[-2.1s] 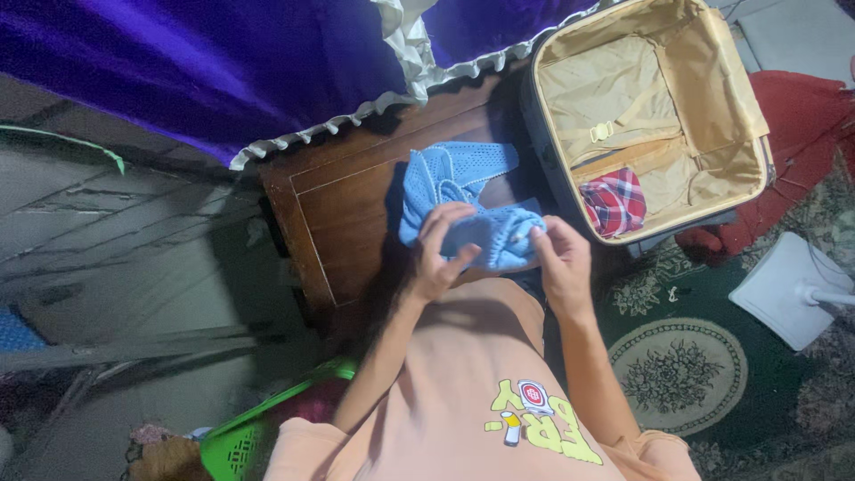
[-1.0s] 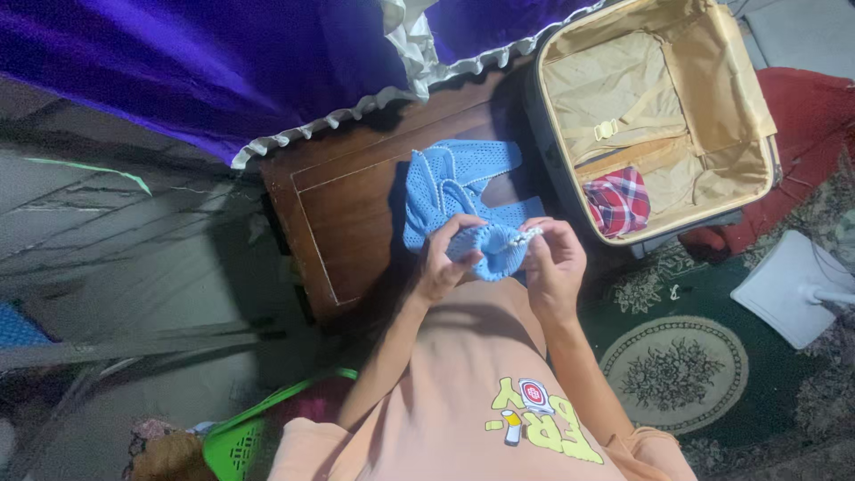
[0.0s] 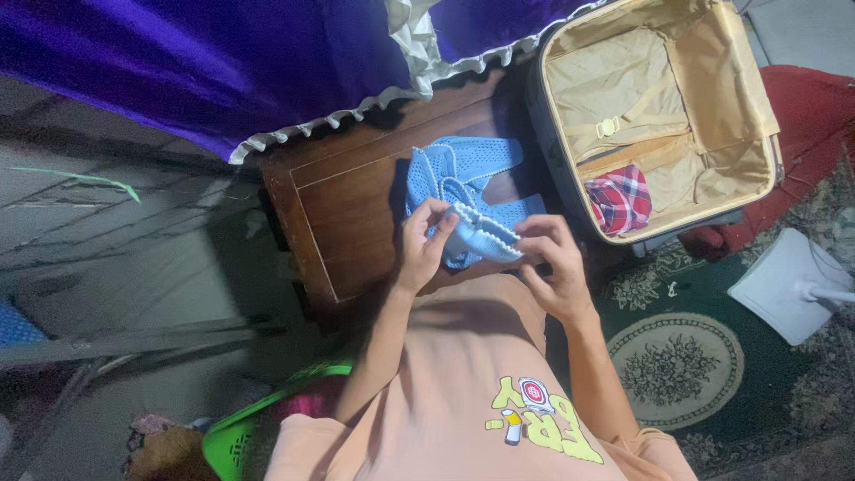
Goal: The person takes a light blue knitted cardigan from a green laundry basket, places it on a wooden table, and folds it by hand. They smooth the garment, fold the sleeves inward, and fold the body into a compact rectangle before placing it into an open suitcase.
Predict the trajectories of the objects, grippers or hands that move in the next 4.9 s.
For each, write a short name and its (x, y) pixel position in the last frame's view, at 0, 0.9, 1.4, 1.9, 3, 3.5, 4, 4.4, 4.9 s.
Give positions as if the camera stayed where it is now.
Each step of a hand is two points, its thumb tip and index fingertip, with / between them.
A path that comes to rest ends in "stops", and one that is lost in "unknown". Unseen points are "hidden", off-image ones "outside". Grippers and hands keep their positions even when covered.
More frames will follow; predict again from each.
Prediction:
light blue knitted cardigan: (468, 200) (477, 192) (488, 149) (466, 200) (448, 194) (464, 144) (447, 181) (421, 178) (425, 175)
left hand: (457, 216)/(457, 218) (440, 202)/(433, 196) (417, 185)/(440, 148) (436, 218)/(444, 214) (356, 194)/(362, 189) (348, 141)/(352, 123) (386, 234)/(372, 226) (466, 224)/(467, 223) (385, 218)/(394, 211)
right hand: (520, 261)/(516, 246) (481, 236)/(504, 192) (541, 197)/(552, 176) (531, 284)/(542, 276) (548, 186)/(539, 189) (589, 155)/(590, 135) (549, 222)/(540, 212) (502, 217)/(483, 208) (468, 213)/(472, 221)

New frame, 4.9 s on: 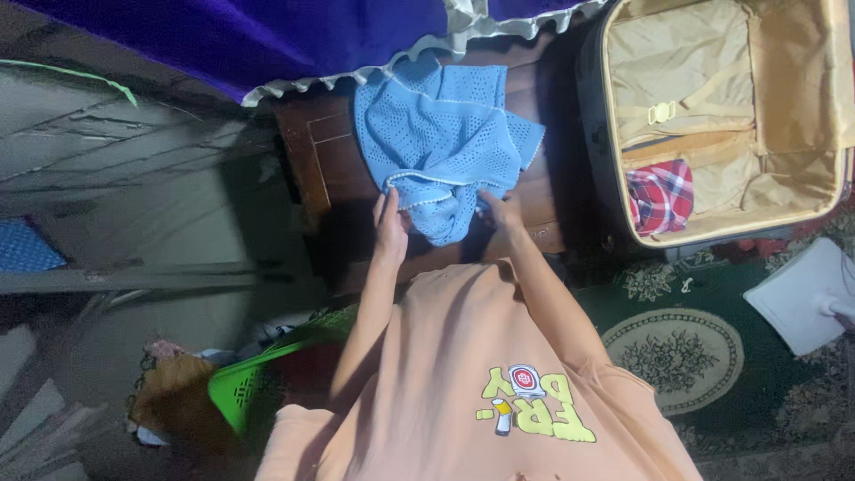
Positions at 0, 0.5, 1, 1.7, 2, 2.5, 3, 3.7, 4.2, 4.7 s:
light blue knitted cardigan: (438, 147) (415, 155) (431, 159) (437, 157) (462, 166) (469, 165) (470, 167) (429, 142) (440, 175) (443, 168)
left hand: (392, 191)/(402, 184) (353, 209)/(357, 204) (377, 218)/(377, 214) (392, 217)/(406, 214) (340, 209)/(353, 200) (367, 204)/(366, 205) (343, 210)/(350, 205) (288, 186)/(305, 152) (322, 209)/(334, 193) (464, 211)/(467, 214)
right hand: (480, 191)/(483, 199) (555, 221)/(553, 229) (473, 245)/(485, 229) (511, 150)/(501, 151) (564, 151)/(575, 126) (575, 178)/(579, 157) (583, 198)/(583, 181) (677, 167)/(666, 179) (563, 232)/(562, 227) (508, 244)/(495, 230)

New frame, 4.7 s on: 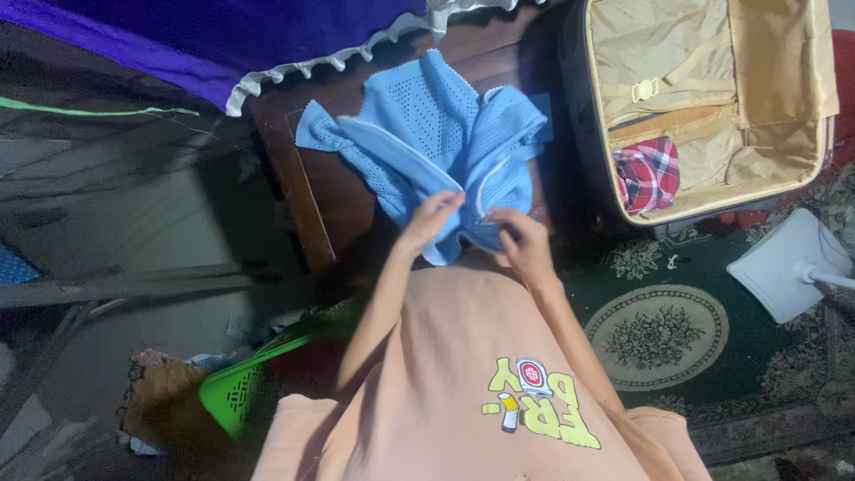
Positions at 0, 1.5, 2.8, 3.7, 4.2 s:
light blue knitted cardigan: (438, 154) (469, 169) (449, 152) (453, 152) (452, 143)
left hand: (460, 197)/(463, 201) (400, 191)/(398, 182) (465, 199)/(460, 188) (467, 203)/(471, 197) (471, 206)/(472, 195)
right hand: (505, 230)/(492, 216) (619, 182)/(614, 186) (484, 197)/(488, 193) (478, 207)/(476, 196) (481, 210)/(483, 202)

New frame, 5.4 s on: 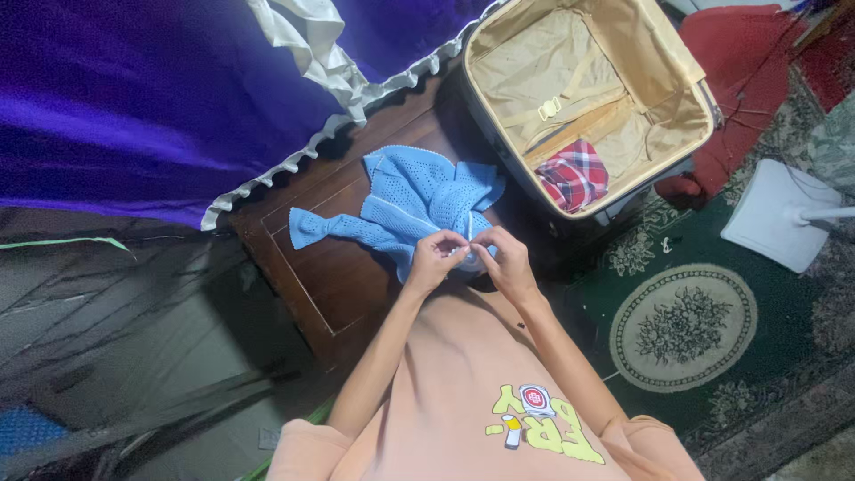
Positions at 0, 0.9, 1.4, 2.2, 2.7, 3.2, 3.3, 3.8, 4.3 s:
light blue knitted cardigan: (421, 203) (431, 196) (424, 200) (420, 226) (430, 217) (432, 222) (438, 219) (447, 220) (460, 214)
left hand: (467, 251)/(466, 246) (474, 224)/(472, 218) (444, 239)/(437, 232) (419, 254)/(412, 249) (408, 243)/(404, 234) (392, 229)/(382, 220) (388, 239)/(375, 223) (389, 250)/(411, 237) (411, 286)/(381, 239)
right hand: (475, 247)/(475, 243) (490, 220)/(487, 216) (462, 249)/(461, 234) (452, 264)/(465, 234) (482, 215)/(473, 204) (495, 223)/(489, 180) (507, 213)/(497, 174) (528, 194)/(516, 187) (563, 163)/(552, 149)

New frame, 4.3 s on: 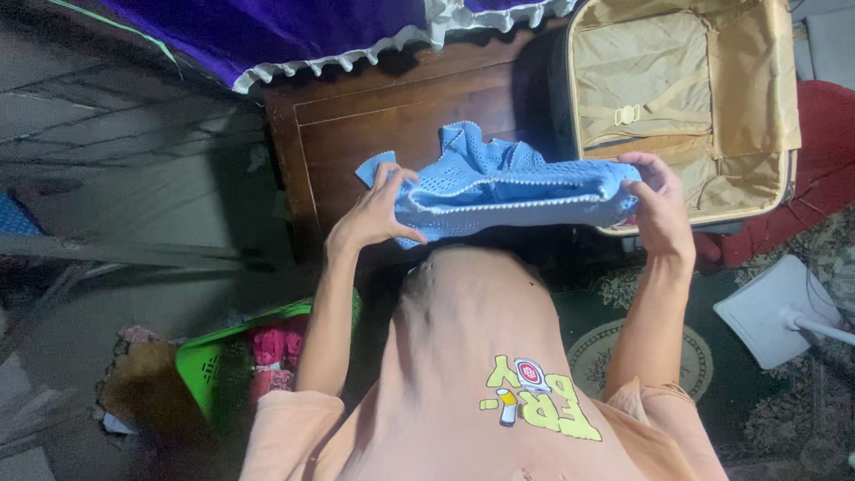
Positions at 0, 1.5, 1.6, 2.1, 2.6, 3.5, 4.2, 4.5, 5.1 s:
light blue knitted cardigan: (501, 190) (465, 172) (472, 165) (459, 198) (448, 187) (458, 189) (482, 176) stops
left hand: (423, 238)/(413, 181) (329, 155)/(323, 149) (342, 161)/(333, 158) (406, 186)/(390, 174) (488, 202)/(482, 196) (502, 219)/(501, 199) (534, 169)/(530, 172) (547, 176)/(543, 178) (530, 170)/(528, 166)
right hand: (625, 183)/(621, 164) (615, 151)/(605, 161) (624, 142)/(609, 151) (555, 173)/(548, 176) (518, 192)/(510, 181) (529, 203)/(529, 186) (582, 193)/(584, 175) (565, 187)/(571, 183) (575, 190)/(577, 174)

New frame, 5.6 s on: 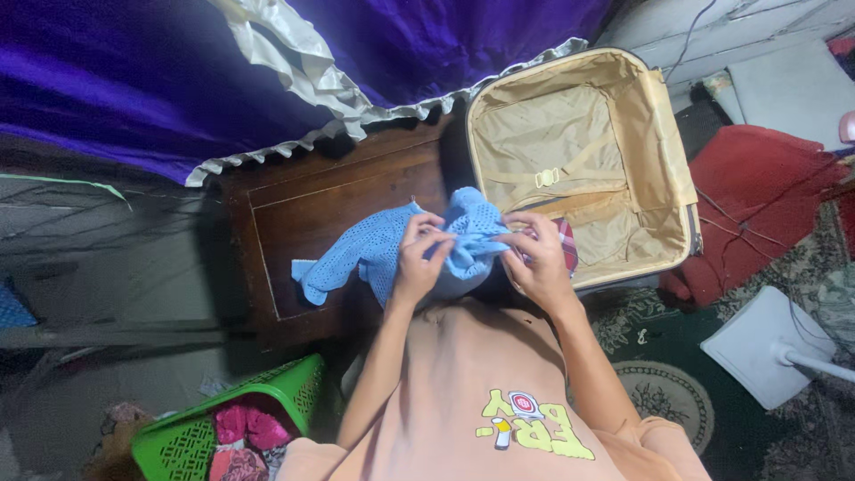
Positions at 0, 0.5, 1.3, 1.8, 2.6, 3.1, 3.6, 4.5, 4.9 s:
left hand: (448, 244)/(450, 236) (463, 253)/(462, 249) (442, 246)/(442, 243) (442, 238)/(442, 233) (447, 239)/(455, 230) (449, 247)/(449, 241) (439, 241)/(442, 238) (437, 239)/(439, 235) (463, 252)/(460, 230)
right hand: (503, 254)/(495, 240) (480, 262)/(487, 250) (506, 245)/(502, 238) (508, 247)/(505, 242) (478, 255)/(480, 246) (495, 253)/(493, 241) (472, 263)/(476, 247) (485, 250)/(485, 242) (484, 255)/(485, 245)

